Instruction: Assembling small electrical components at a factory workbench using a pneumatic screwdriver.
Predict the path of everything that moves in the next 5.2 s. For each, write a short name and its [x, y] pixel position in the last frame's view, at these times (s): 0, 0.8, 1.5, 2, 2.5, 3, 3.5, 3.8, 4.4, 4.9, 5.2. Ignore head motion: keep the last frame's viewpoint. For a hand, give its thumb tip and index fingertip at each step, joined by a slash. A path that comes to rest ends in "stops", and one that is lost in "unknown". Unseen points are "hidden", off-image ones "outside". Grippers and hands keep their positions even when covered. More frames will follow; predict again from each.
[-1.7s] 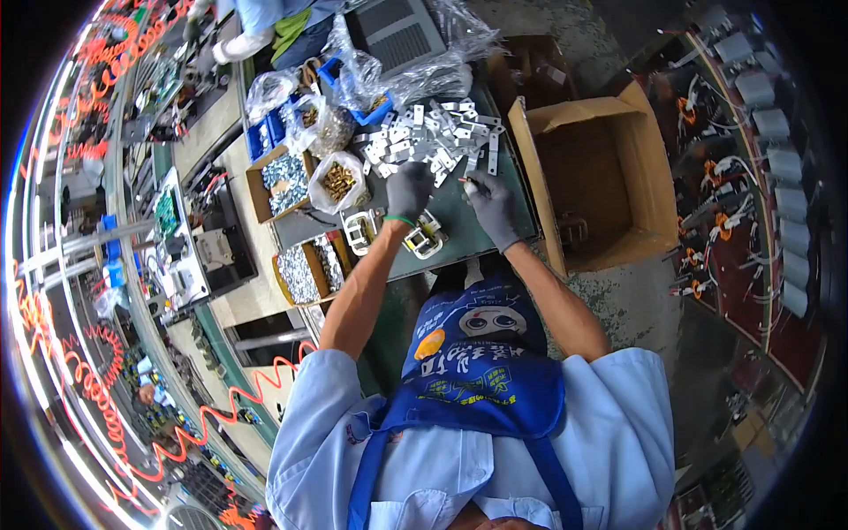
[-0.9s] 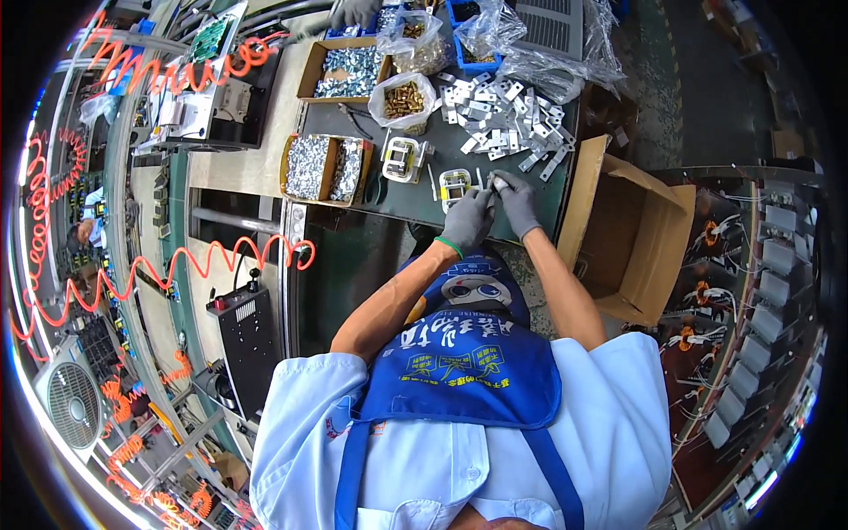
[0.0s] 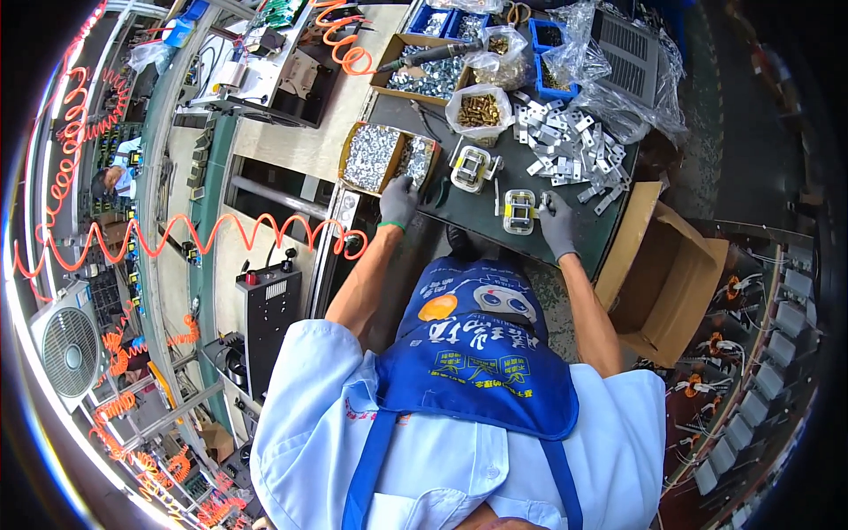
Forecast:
left hand: [413, 185]/[411, 180] [424, 167]/[423, 165] [388, 157]/[388, 157] [391, 158]/[388, 156] [520, 196]/[514, 189] [535, 210]/[531, 203] [532, 207]/[536, 197] [532, 208]/[538, 201] [537, 208]/[547, 197] stops
right hand: [543, 207]/[545, 190] [555, 221]/[561, 209] [552, 221]/[559, 210] [551, 222]/[558, 210] [554, 213]/[550, 207] [546, 211]/[544, 205] stops

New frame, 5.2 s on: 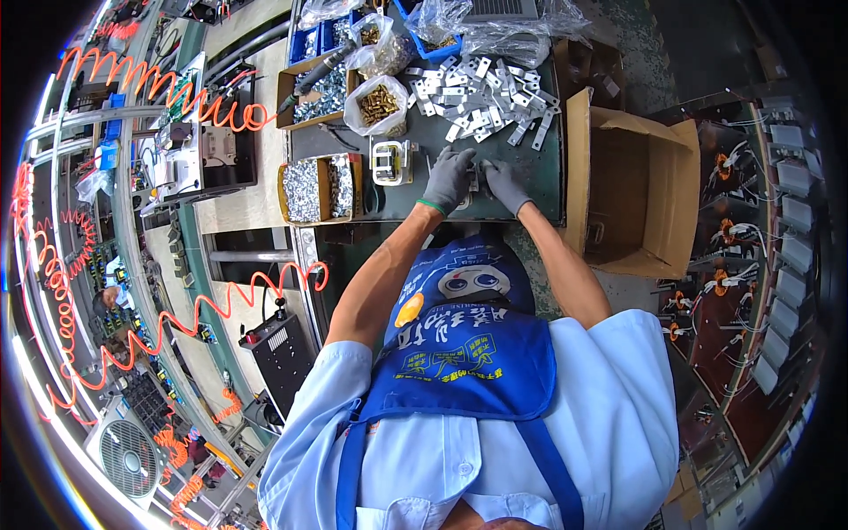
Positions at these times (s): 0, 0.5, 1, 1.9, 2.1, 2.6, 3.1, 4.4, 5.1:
small transformer with white coil and yellow tape: [595, 232] [595, 232] [595, 232] [595, 232] [595, 232] [595, 232] hidden [507, 179] [509, 180]
flat silver metal strip with holes: [542, 131] [542, 131] [542, 131] [534, 134] [545, 140] [630, 213] hidden [512, 158] [357, 203]
left hand: [468, 172]/[474, 153] [470, 173]/[474, 151] [470, 177]/[474, 153] [415, 194]/[414, 176] [435, 195]/[432, 174] [464, 200]/[449, 168] [466, 196]/[445, 168] [455, 198]/[441, 169] [385, 205]/[385, 199]
right hand: [484, 163]/[484, 167] [483, 158]/[480, 169] [480, 157]/[477, 173] [535, 130]/[544, 131] [543, 138]/[546, 137] [616, 217]/[613, 226] [593, 214]/[584, 216] [512, 169]/[529, 168] [405, 119]/[407, 113]

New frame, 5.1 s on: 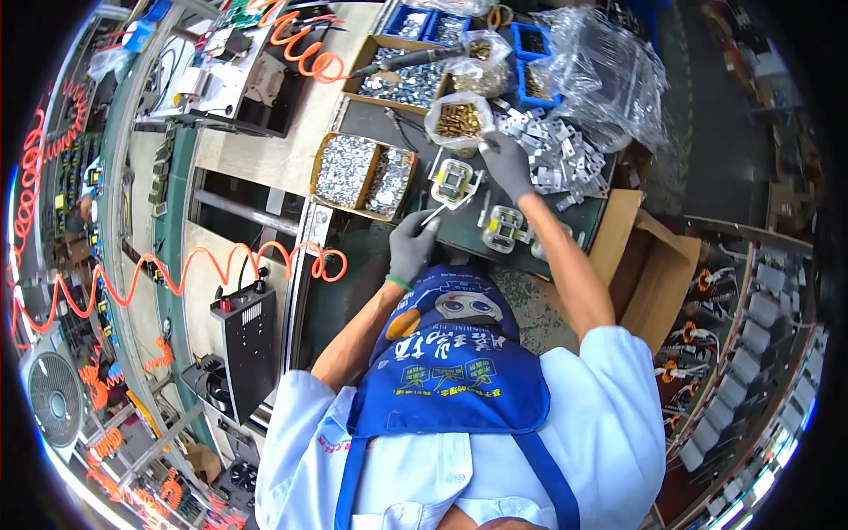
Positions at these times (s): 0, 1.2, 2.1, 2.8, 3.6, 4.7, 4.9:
flat silver metal strip with holes: [432, 216] [421, 251] [426, 220] [549, 267] [573, 238] [582, 241] [583, 241]
left hand: [441, 224]/[441, 217] [415, 245]/[421, 248] [418, 224]/[424, 223] [535, 273]/[543, 285] [473, 260]/[475, 267] [392, 195]/[389, 188] [393, 199]/[393, 195]
right hand: [488, 149]/[488, 143] [461, 125]/[463, 127] [477, 182]/[472, 174] [571, 264]/[562, 256] [582, 239]/[584, 230] stops

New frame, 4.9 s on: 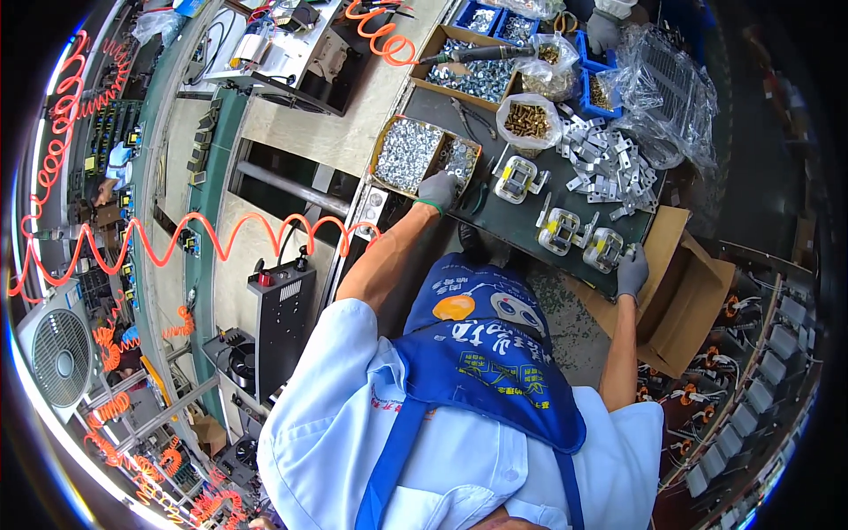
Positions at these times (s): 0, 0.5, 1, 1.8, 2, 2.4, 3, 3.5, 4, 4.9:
left hand: [450, 190]/[450, 186] [447, 183]/[446, 180] [448, 190]/[448, 183] [410, 164]/[408, 162] [435, 153]/[431, 151] [589, 224]/[593, 220] [614, 235]/[615, 229] [614, 240]/[616, 235] [614, 238]/[612, 236] [616, 252]/[619, 244]
right hand: [631, 251]/[636, 242] [630, 251]/[635, 243] [629, 250]/[635, 242] [630, 250]/[631, 243] [628, 249]/[628, 240] [626, 245]/[624, 237] [620, 243]/[620, 237] stops

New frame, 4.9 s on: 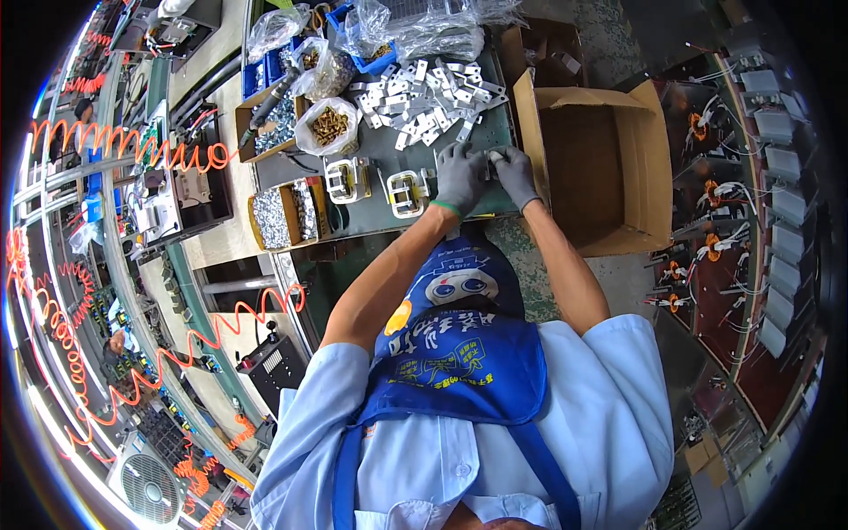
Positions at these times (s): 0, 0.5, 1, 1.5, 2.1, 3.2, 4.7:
small transformer with white coil and yellow tape: [484, 172] [478, 175] [461, 181] [460, 181] [460, 184] stops
left hand: [481, 171]/[480, 160] [478, 178]/[477, 159] [417, 182]/[417, 164] [421, 178]/[424, 170] [424, 179]/[425, 172] [425, 178]/[426, 171] [428, 176]/[423, 179]
right hand: [493, 155]/[491, 154] [499, 156]/[494, 151] [452, 170]/[450, 155] [439, 168]/[439, 165] [441, 171]/[441, 163] stops

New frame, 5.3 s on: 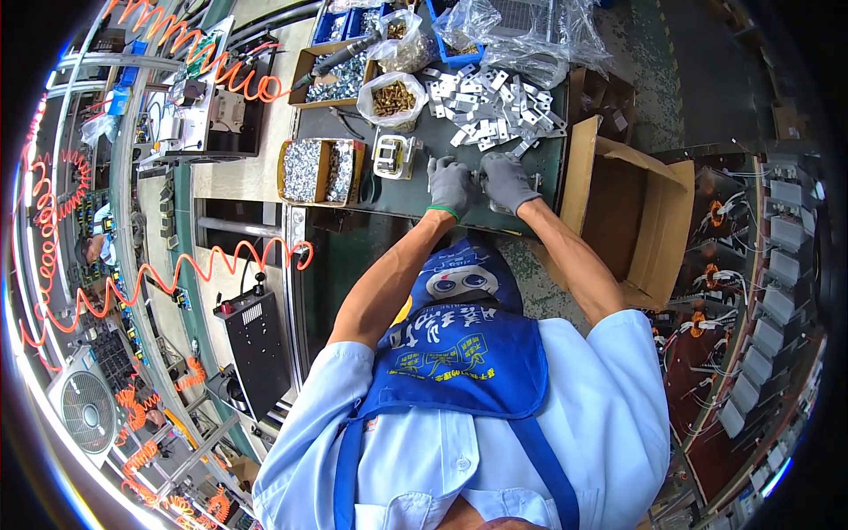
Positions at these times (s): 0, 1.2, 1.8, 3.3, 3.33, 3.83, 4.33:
left hand: [474, 178]/[466, 177] [460, 153]/[460, 153] [369, 196]/[376, 196] [454, 384]/[457, 382] [458, 384]/[460, 382] [465, 392]/[465, 391] [459, 384]/[459, 384]
right hand: [486, 176]/[488, 172] [487, 183]/[486, 169] [427, 190]/[424, 190] [418, 354]/[424, 350] [419, 352]/[425, 349] [407, 394]/[410, 390] [439, 336]/[444, 331]

